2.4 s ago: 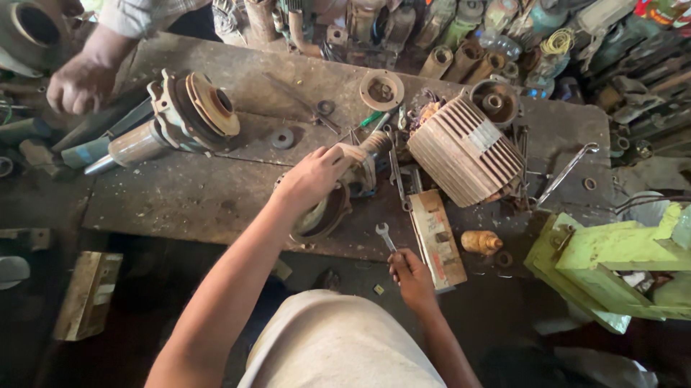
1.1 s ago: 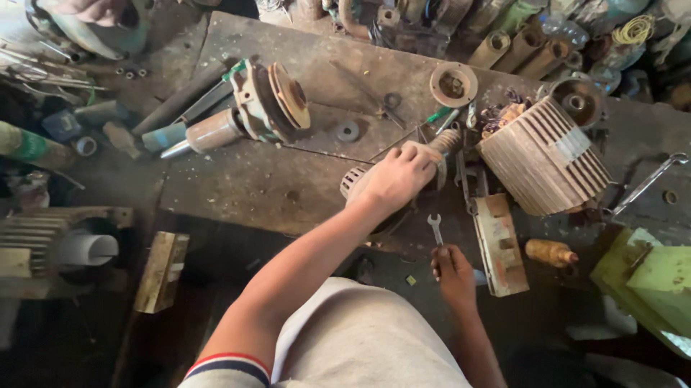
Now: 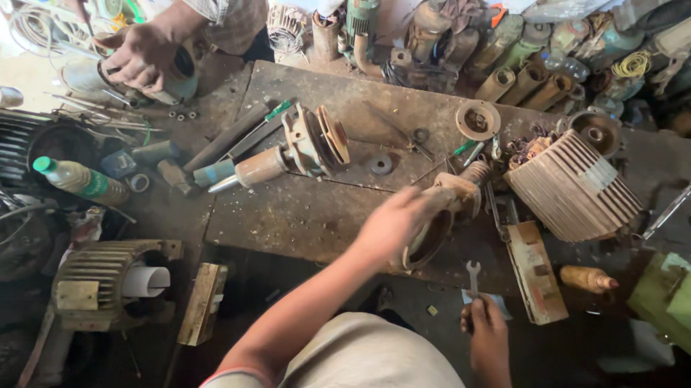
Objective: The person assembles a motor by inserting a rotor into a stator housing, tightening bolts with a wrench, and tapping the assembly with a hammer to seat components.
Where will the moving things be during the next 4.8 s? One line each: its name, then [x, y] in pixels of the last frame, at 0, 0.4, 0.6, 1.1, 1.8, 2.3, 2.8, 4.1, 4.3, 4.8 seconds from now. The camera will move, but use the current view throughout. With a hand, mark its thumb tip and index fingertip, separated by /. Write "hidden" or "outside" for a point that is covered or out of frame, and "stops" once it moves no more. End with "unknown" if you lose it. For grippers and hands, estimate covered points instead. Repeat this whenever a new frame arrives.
small open-ended wrench: [474, 285] [472, 282] [470, 280] [477, 265] [461, 254] [451, 245] [457, 243] [464, 212] stops
rusty round pump casing with hose outlet: [434, 221] [418, 223] [418, 223] [431, 218] [412, 207] [413, 206] [412, 204] [417, 208] [413, 204] [423, 209]
left hand: [420, 215]/[425, 201] [292, 210]/[296, 198] [303, 212]/[299, 194] [435, 215]/[421, 185] [435, 180]/[402, 165] [434, 181]/[404, 167] [430, 180]/[405, 164] [436, 182]/[408, 168] [433, 178]/[403, 168] [437, 183]/[410, 168]
right hand: [477, 303]/[466, 303] [476, 292]/[463, 282] [474, 289]/[465, 281] [477, 273]/[471, 271] [464, 245]/[456, 249] [453, 228]/[448, 236] [454, 225]/[450, 237] [483, 203]/[478, 201] [484, 210]/[483, 205] [477, 181]/[479, 191]

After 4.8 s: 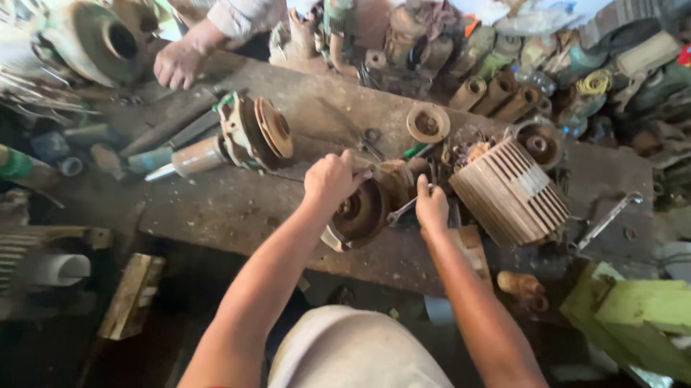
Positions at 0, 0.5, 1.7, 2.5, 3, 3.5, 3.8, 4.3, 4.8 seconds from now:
small open-ended wrench: [407, 207] [382, 234] hidden hidden hidden [424, 257] [414, 263] [412, 261] [414, 257]
left hand: [370, 178]/[346, 163] [367, 174]/[345, 163] [363, 170]/[351, 153] [397, 218]/[402, 212] [394, 230]/[395, 227] [393, 231]/[393, 225] [394, 232]/[400, 222] [390, 235]/[397, 221] [396, 238]/[411, 227]
right hand: [417, 180]/[422, 190] [366, 260]/[365, 246] [366, 245]/[369, 238] [388, 205]/[393, 205] [417, 247]/[411, 233] [429, 269]/[438, 250] [418, 276]/[419, 259] [416, 273]/[416, 258] [420, 271]/[418, 256]

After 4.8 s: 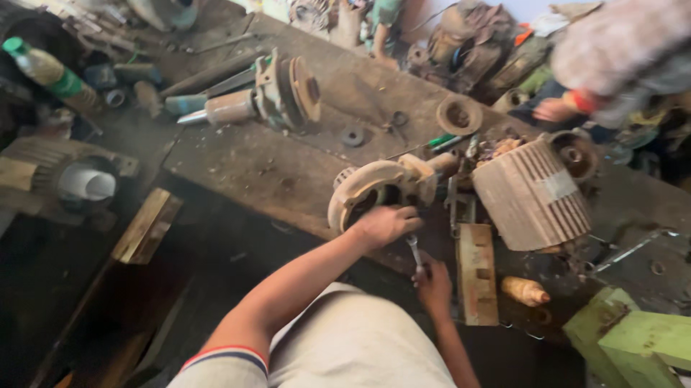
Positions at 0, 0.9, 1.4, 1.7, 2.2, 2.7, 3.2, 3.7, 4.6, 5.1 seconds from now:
small open-ended wrench: [417, 254] [410, 260] [357, 277] [339, 273] [336, 279] [338, 281] [362, 265] [363, 247] [331, 272] [360, 265]
rusty round pump casing with hose outlet: [373, 194] [365, 200] [370, 199] [367, 196] [367, 201] [369, 204] [369, 203] [369, 199] [379, 213] [378, 212]
left hand: [402, 230]/[419, 222] [315, 164]/[307, 137] [389, 187]/[386, 154] [387, 186]/[385, 156] [386, 187]/[386, 160] [382, 195]/[390, 175] [379, 191]/[389, 174] [380, 184]/[387, 175] [363, 264]/[363, 263] [375, 259]/[373, 258]
right hand: [420, 270]/[421, 254] [414, 269]/[414, 265] [367, 265]/[357, 266] [355, 257]/[347, 260] [355, 263]/[349, 265] [357, 258]/[344, 273] [368, 273]/[368, 264] [380, 240]/[387, 240] [334, 259]/[341, 258] [380, 265]/[382, 257]

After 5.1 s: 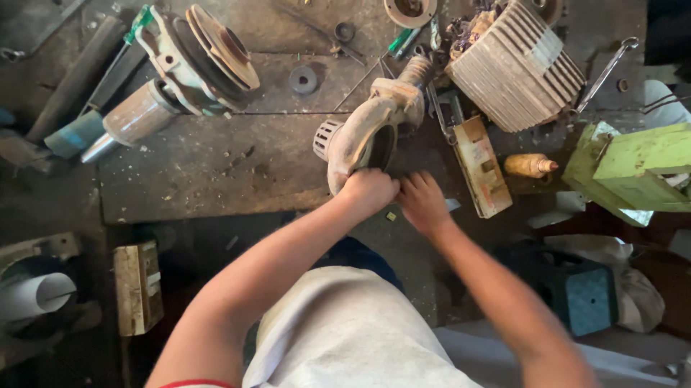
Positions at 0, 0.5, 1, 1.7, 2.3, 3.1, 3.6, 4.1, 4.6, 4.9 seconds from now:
small open-ended wrench: [384, 213] [407, 192] [404, 203] [400, 217] [403, 220] [450, 154] [447, 155] [429, 162] [434, 178] [434, 178]
rusty round pump casing with hose outlet: [366, 140] [371, 142] [374, 141] [379, 140] [372, 145] [385, 140] [384, 148] [384, 148] [376, 155] [367, 158]
left hand: [388, 194]/[383, 193] [381, 205]/[376, 201] [384, 200]/[384, 189] [385, 204]/[383, 197] [385, 202]/[382, 198] [397, 195]/[390, 186] [252, 210]/[236, 211] [180, 195]/[151, 183] [376, 175]/[344, 125] [354, 158]/[324, 127]
right hand: [398, 199]/[395, 190] [408, 193]/[416, 180] [396, 207]/[399, 202] [400, 231]/[400, 221] [413, 223]/[412, 227] [446, 160]/[451, 160] [441, 157]/[448, 151] [418, 165]/[429, 155] [368, 196]/[376, 184] [373, 188]/[389, 175]

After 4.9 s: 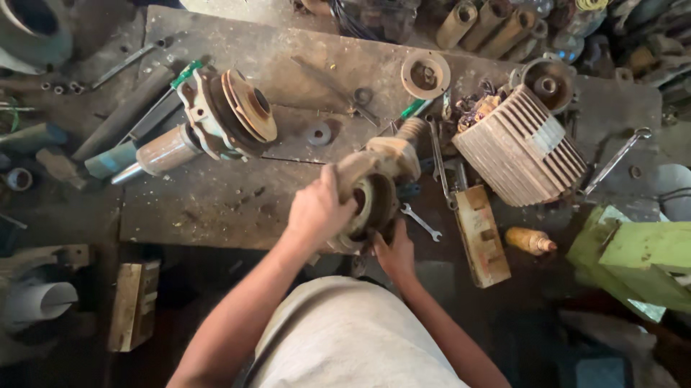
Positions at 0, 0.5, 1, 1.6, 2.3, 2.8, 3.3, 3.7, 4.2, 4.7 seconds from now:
rusty round pump casing with hose outlet: [365, 199] [364, 183] [377, 178] [376, 188] [375, 188] stops
rotor shaft with impeller and bracket: [201, 129] [201, 129] [201, 129] [201, 129] [201, 129] [201, 129] [204, 122] [209, 127] [199, 104] [200, 50]
left hand: [352, 198]/[331, 168] [340, 186]/[318, 188] [356, 188]/[340, 195] [366, 204]/[337, 205] [344, 196]/[326, 196] [319, 200]/[307, 193] [148, 155]/[142, 142] [157, 169]/[155, 154] [234, 169]/[225, 152] [297, 168]/[282, 151]
right hand: [372, 227]/[389, 217] [399, 183]/[401, 176] [412, 168]/[418, 159] [413, 183]/[408, 174] [394, 193]/[426, 161] [369, 198]/[391, 165] [235, 197]/[236, 166] [218, 201]/[226, 160] [231, 170]/[234, 148] [296, 165]/[279, 152]

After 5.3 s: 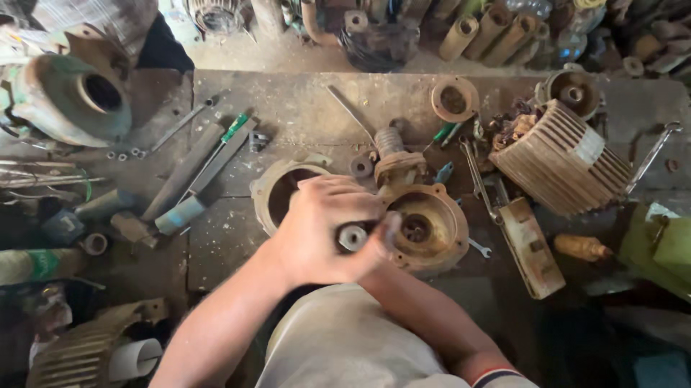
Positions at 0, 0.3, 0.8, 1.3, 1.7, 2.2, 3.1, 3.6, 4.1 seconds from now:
rusty round pump casing with hose outlet: [421, 226] [421, 226] [421, 226] [421, 226] [421, 226] [421, 226] [421, 226] [426, 210] [444, 225]
rotor shaft with impeller and bracket: [311, 205] [375, 226] [486, 216] [495, 210] [468, 203] [449, 217] [410, 211] [398, 205] [435, 195]
left hand: [382, 230]/[378, 224] [516, 237]/[479, 243] [664, 161]/[649, 145] [636, 133]/[612, 132] [572, 90]/[561, 99] [539, 130]/[538, 133] [386, 208]/[382, 188] [423, 223]/[389, 182] [462, 236]/[418, 195]
right hand: [306, 200]/[321, 198] [399, 191]/[415, 181] [495, 184]/[519, 152] [474, 190]/[504, 158] [451, 173]/[491, 136] [430, 190]/[476, 147] [495, 223]/[476, 210] [469, 235]/[463, 211] [478, 230]/[469, 212]

